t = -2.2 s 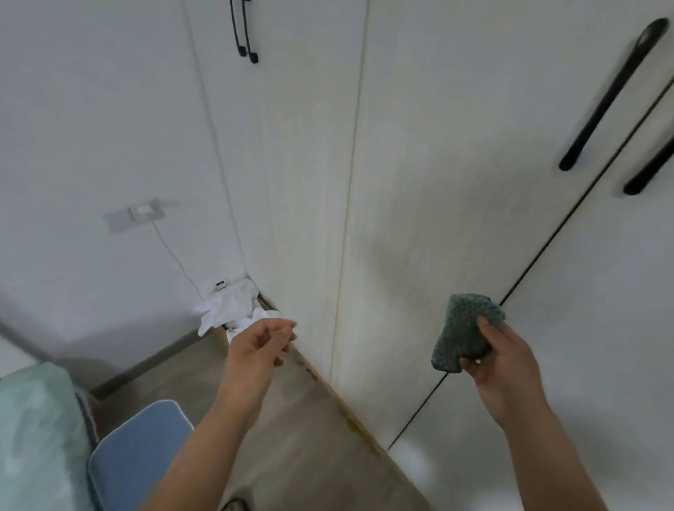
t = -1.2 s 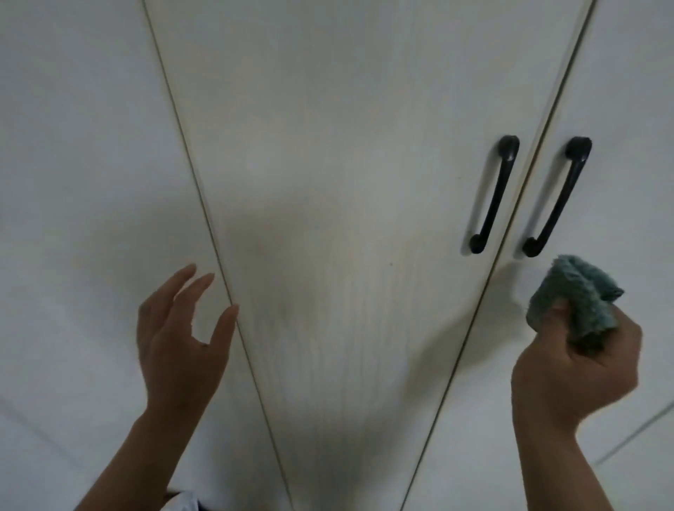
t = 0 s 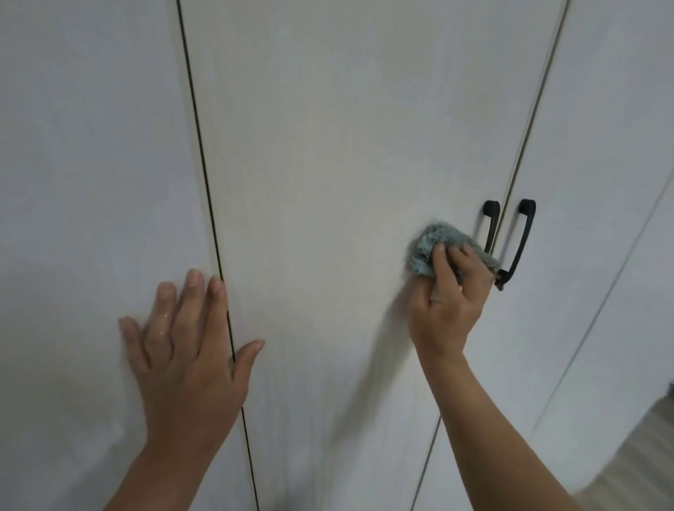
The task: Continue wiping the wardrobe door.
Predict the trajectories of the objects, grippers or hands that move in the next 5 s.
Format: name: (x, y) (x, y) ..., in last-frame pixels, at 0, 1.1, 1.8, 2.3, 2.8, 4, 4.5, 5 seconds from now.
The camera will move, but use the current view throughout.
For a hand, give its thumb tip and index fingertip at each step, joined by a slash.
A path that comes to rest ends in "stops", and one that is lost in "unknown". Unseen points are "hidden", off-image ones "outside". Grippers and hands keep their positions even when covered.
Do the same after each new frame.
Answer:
teal cleaning cloth: (451, 253) (438, 263) (384, 259) (326, 366) (287, 283) (339, 276) (354, 349) (381, 378)
left hand: (252, 334)/(204, 283) (226, 429)/(203, 347) (229, 424)/(203, 348) (231, 419)/(204, 349) (229, 444)/(176, 383) stops
right hand: (443, 266)/(442, 245) (433, 277)/(428, 256) (378, 277)/(366, 260) (319, 376)/(309, 372) (283, 285)/(265, 277) (331, 289)/(315, 279) (350, 363)/(335, 354) (378, 393)/(365, 383)

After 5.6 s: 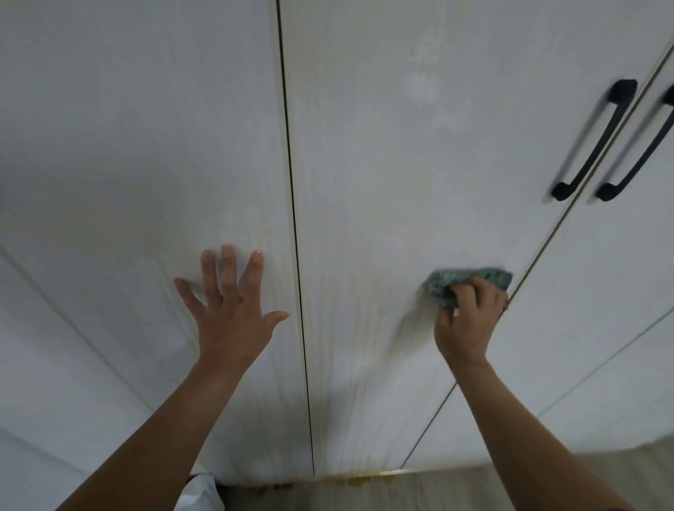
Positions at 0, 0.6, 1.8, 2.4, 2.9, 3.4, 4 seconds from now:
teal cleaning cloth: (470, 284) (493, 285) (447, 296) (440, 292) (449, 266) (445, 270) (446, 272)
right hand: (459, 303)/(454, 287) (479, 309)/(479, 284) (441, 317)/(445, 294) (438, 313)/(436, 292) (441, 283)/(447, 263) (433, 290)/(440, 269) (435, 283)/(443, 267)

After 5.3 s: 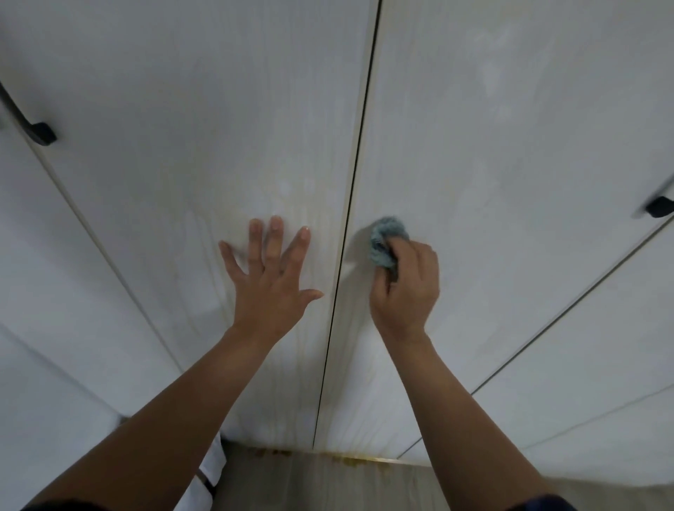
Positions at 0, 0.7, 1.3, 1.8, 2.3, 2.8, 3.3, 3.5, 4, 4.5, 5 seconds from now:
teal cleaning cloth: (391, 243) (377, 292) (379, 292) (406, 273) (376, 306) (359, 356) (382, 336) (416, 303) (398, 360) (439, 350) (441, 357)
left hand: (323, 292)/(297, 225) (322, 291)/(296, 225) (318, 294)/(294, 224) (327, 294)/(299, 230) (323, 288)/(298, 230) (325, 331)/(319, 302) (324, 348)/(321, 310) (334, 351)/(331, 311) (313, 365)/(320, 329) (316, 367)/(321, 333) (318, 368)/(321, 335)
right hand: (393, 259)/(390, 241) (366, 290)/(360, 285) (365, 294)/(357, 288) (392, 284)/(385, 262) (367, 304)/(361, 296) (344, 364)/(341, 351) (377, 342)/(374, 323) (408, 310)/(404, 294) (396, 367)/(395, 352) (429, 361)/(432, 346) (434, 369)/(432, 351)

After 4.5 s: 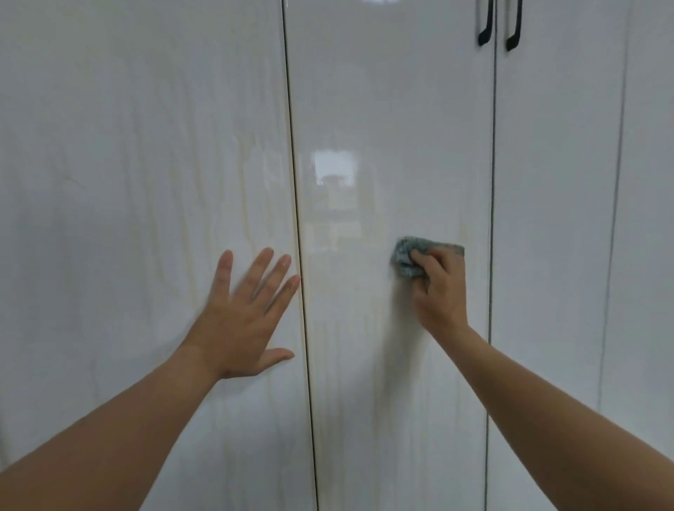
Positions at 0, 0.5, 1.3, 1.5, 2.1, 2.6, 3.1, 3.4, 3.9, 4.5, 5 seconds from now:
teal cleaning cloth: (424, 256) (431, 265) (465, 262) (470, 217) (476, 309) (451, 365) (446, 370) (467, 267) (452, 279) (442, 310) (423, 366)
left hand: (294, 346)/(288, 270) (298, 347)/(289, 272) (301, 345)/(292, 270) (301, 345)/(292, 270) (293, 423)/(289, 334) (283, 430)/(283, 339) stops
right hand: (423, 277)/(417, 259) (433, 283)/(419, 271) (480, 277)/(458, 259) (485, 238)/(469, 218) (484, 332)/(475, 313) (466, 386)/(448, 362) (462, 395)/(447, 370) (467, 274)/(460, 260) (455, 293)/(447, 281) (448, 325)/(438, 309) (441, 385)/(423, 364)

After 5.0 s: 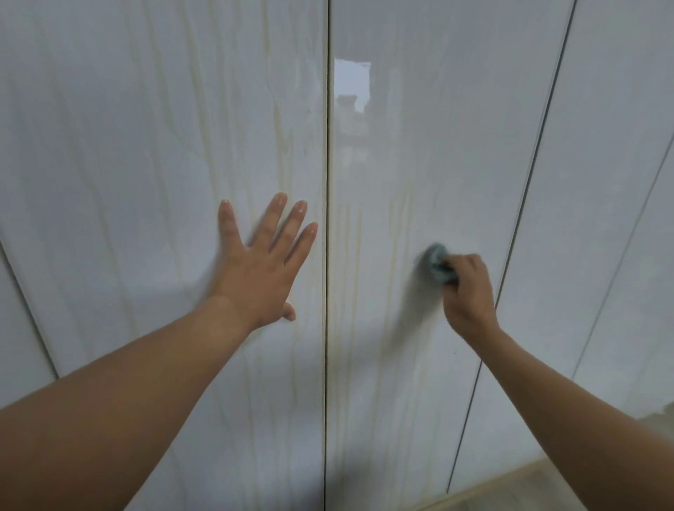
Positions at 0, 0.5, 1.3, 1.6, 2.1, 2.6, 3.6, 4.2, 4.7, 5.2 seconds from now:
teal cleaning cloth: (441, 264) (443, 274) (480, 160) (414, 196) (409, 164) (437, 183) (404, 307) (405, 275) (358, 239) (381, 146)
right hand: (458, 284)/(442, 263) (449, 288)/(441, 271) (479, 167)/(481, 151) (427, 212)/(414, 185) (423, 182)/(415, 157) (443, 204)/(438, 181) (407, 324)/(391, 308) (406, 288)/(401, 274) (361, 257)/(348, 240) (389, 168)/(385, 141)

